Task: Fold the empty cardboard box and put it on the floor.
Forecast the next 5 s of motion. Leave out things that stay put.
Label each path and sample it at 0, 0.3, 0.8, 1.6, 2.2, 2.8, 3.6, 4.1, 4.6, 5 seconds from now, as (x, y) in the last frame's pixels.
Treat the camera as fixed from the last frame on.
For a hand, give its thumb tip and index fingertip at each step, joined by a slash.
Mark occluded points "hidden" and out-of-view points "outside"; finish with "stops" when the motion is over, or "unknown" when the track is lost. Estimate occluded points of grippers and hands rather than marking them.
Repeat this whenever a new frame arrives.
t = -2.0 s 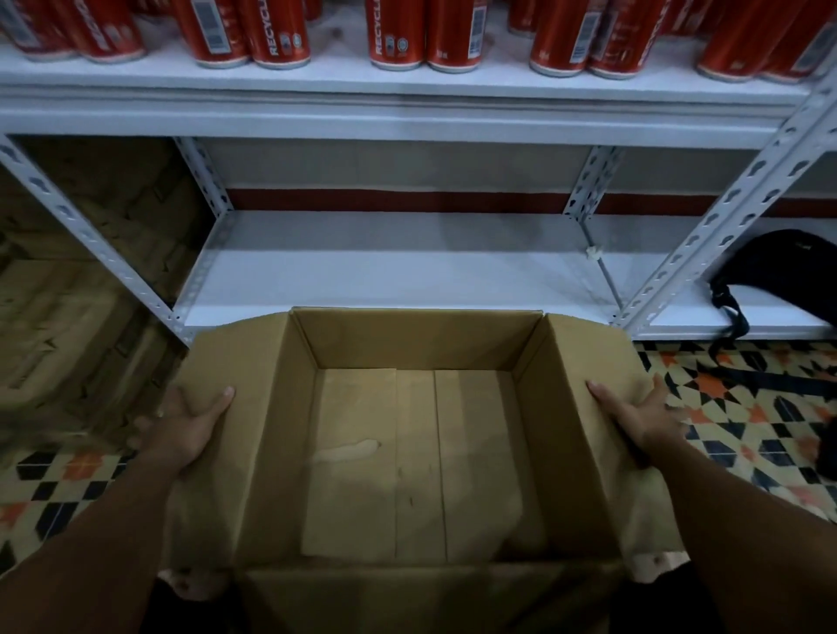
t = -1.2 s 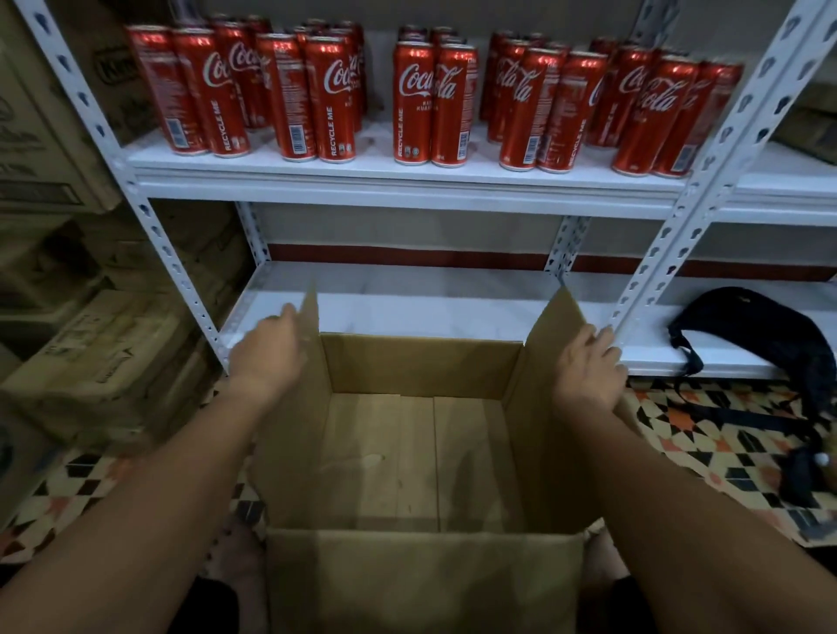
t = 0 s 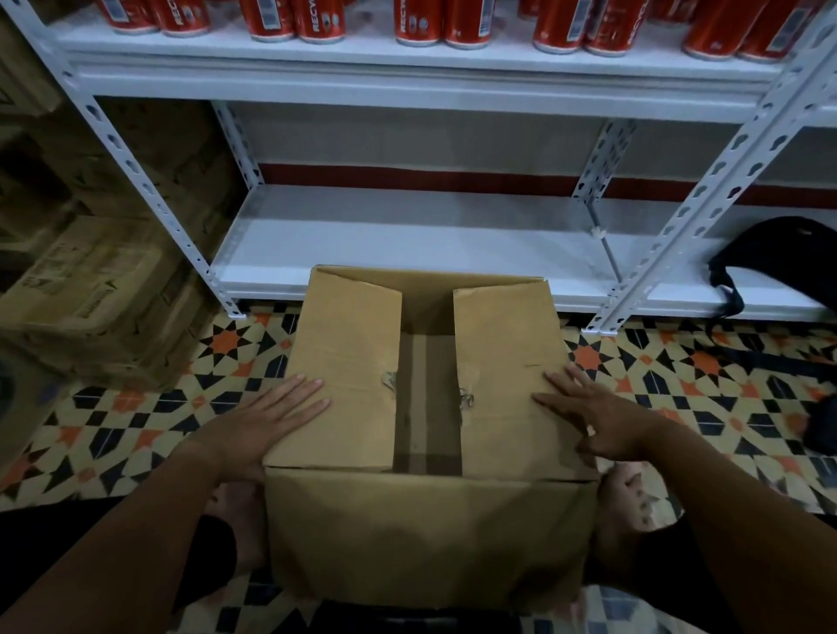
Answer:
brown cardboard box with white label: (429, 425) (434, 413) (438, 396) (428, 398) (432, 433) (425, 449) (433, 412) (433, 453) (433, 453) (433, 439)
left hand: (294, 487)/(325, 393) (295, 455)/(325, 369) (284, 427)/(303, 348) (324, 409)/(282, 355) (332, 388)/(289, 366) (323, 351)/(292, 363) (295, 276)/(308, 290) (256, 296)/(300, 292) (314, 382)/(294, 352) (314, 369)/(281, 356)
right hand: (576, 450)/(535, 388) (569, 406)/(565, 368) (575, 382)/(567, 363) (577, 358)/(560, 369) (542, 383)/(577, 369) (538, 364)/(562, 351) (582, 287)/(549, 308) (598, 304)/(560, 311) (533, 398)/(565, 364) (531, 385)/(561, 351)

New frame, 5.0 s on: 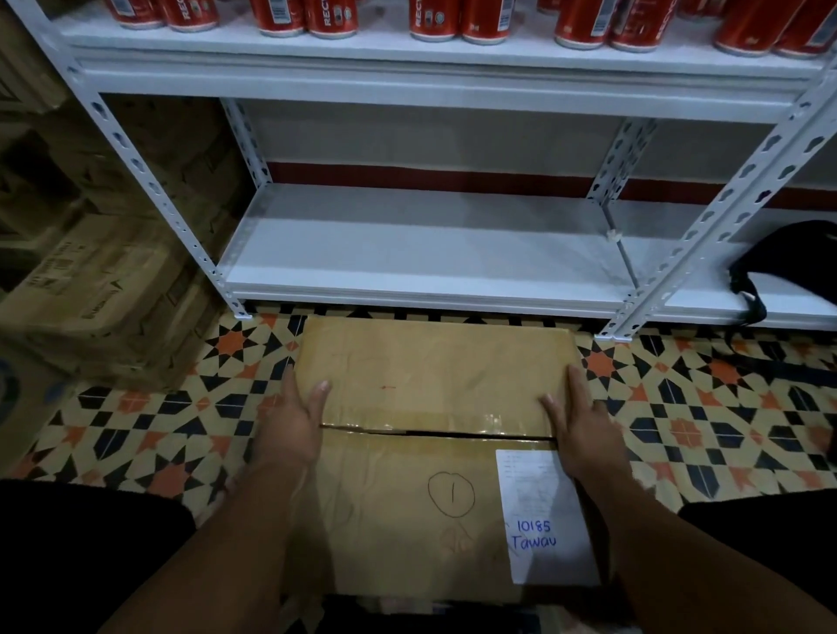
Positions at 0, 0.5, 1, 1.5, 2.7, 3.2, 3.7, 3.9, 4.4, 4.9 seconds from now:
brown cardboard box with white label: (442, 451) (440, 394) (458, 350) (385, 226) outside outside outside outside outside outside
left hand: (321, 376)/(287, 362) (336, 323)/(306, 316) (308, 273)/(270, 279) (38, 102)/(11, 195) outside outside outside outside outside unknown
right hand: (545, 396)/(577, 361) (536, 345)/(565, 315) (579, 278)/(609, 242) (550, 49)/(576, 6) outside (23, 406)/outside (54, 413)/outside (63, 412)/outside outside outside

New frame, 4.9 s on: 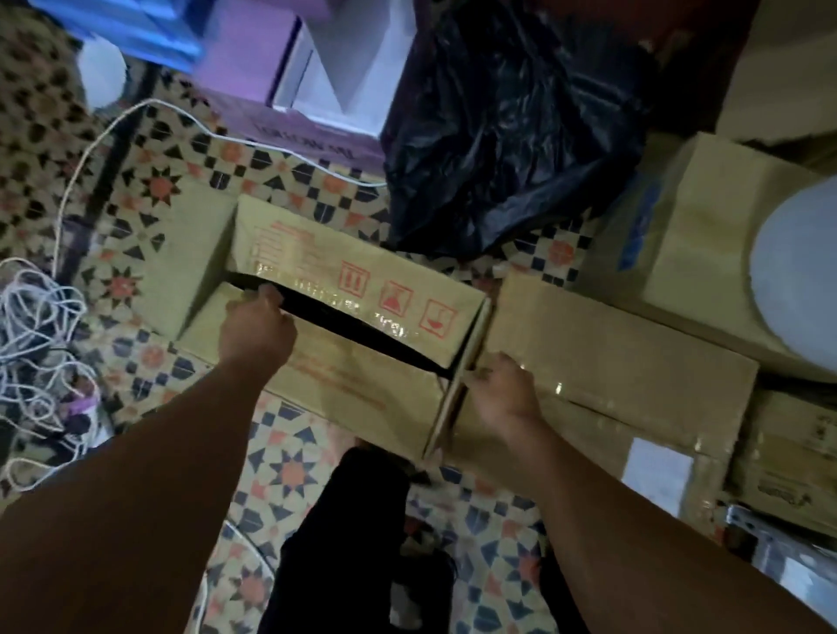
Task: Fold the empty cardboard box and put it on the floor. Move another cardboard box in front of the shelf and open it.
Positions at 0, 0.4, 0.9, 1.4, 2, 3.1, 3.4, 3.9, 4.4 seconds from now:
cardboard box with red printing: (333, 333) (342, 332) (345, 337) (334, 336) (280, 382) outside outside outside outside
left hand: (279, 320)/(269, 305) (220, 275)/(202, 259) (228, 284)/(215, 277) (199, 296)/(179, 298) (26, 310)/outside outside outside outside outside
right hand: (463, 370)/(482, 369) (464, 351)/(479, 353) (449, 379)/(463, 387) (453, 369)/(471, 374) (479, 472)/(526, 513) outside outside outside outside

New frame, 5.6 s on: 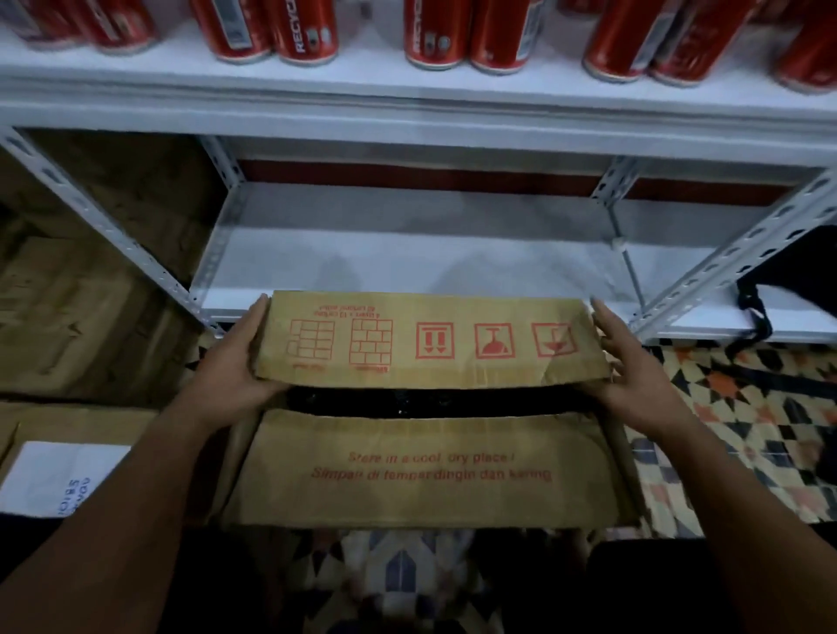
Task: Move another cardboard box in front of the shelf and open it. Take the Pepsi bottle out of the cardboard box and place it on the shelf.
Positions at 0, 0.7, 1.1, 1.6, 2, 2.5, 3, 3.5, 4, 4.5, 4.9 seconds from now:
cardboard box with red printing: (432, 408) (434, 403) (433, 405) (425, 390) (428, 412) (426, 459) (418, 426) (411, 425) stops
left hand: (305, 373)/(288, 289) (305, 291)/(298, 278) (312, 302)/(297, 303) (333, 358)/(331, 340) (336, 377)/(327, 394) (367, 597)/(377, 520) (373, 571)/(365, 519) (476, 459)/(462, 445) (487, 363)/(493, 342) (489, 353)/(489, 347) (519, 334)/(493, 322)
right hand: (561, 375)/(593, 295) (554, 342)/(560, 291) (560, 331)/(556, 304) (524, 378)/(527, 332) (541, 385)/(549, 408) (542, 598)/(509, 525) (532, 557)/(524, 525) (506, 430)/(515, 421) (538, 368)/(532, 351) (540, 355)/(535, 335) (530, 328)/(552, 323)

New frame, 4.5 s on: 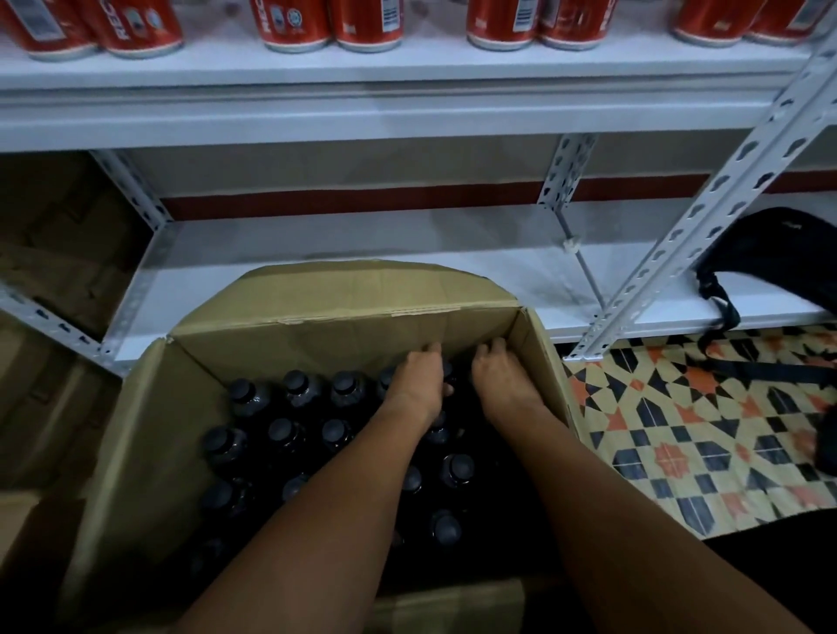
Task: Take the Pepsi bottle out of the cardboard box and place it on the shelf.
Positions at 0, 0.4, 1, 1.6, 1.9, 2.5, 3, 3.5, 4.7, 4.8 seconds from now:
Pepsi bottle with black cap: (441, 376) (429, 368) (397, 400) outside hidden hidden hidden hidden hidden hidden
Pepsi bottle with black cap: (479, 373) (483, 367) (495, 379) outside hidden hidden hidden hidden hidden hidden
left hand: (436, 374)/(437, 368) (453, 348)/(423, 337) (407, 252)/(422, 277) outside unknown
right hand: (492, 370)/(486, 349) (465, 339)/(491, 331) (476, 244)/(480, 270) unknown

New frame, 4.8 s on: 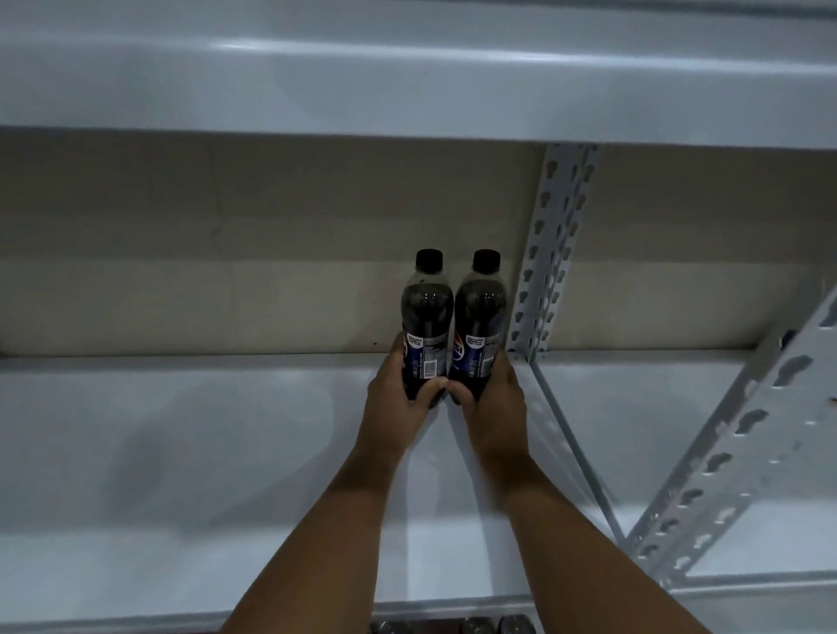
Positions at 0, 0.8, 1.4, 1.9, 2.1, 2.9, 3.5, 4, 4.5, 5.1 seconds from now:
Pepsi bottle with black cap: (426, 325) (434, 314) (434, 308) (420, 309) (419, 310) (419, 313) (395, 331) hidden hidden hidden
Pepsi bottle with black cap: (479, 327) (483, 314) (481, 309) (467, 310) (467, 311) (466, 314) (441, 335) hidden hidden hidden
left hand: (444, 378)/(415, 334) (452, 368)/(422, 333) (445, 363)/(420, 329) (434, 366)/(404, 329) (432, 367)/(403, 328) (423, 385)/(391, 338) (381, 515)/(380, 477) outside outside outside
right hand: (450, 384)/(481, 349) (464, 375)/(491, 339) (462, 365)/(494, 331) (447, 368)/(489, 328) (447, 369)/(489, 328) (445, 373)/(493, 332) (413, 510)/(441, 459) outside outside outside

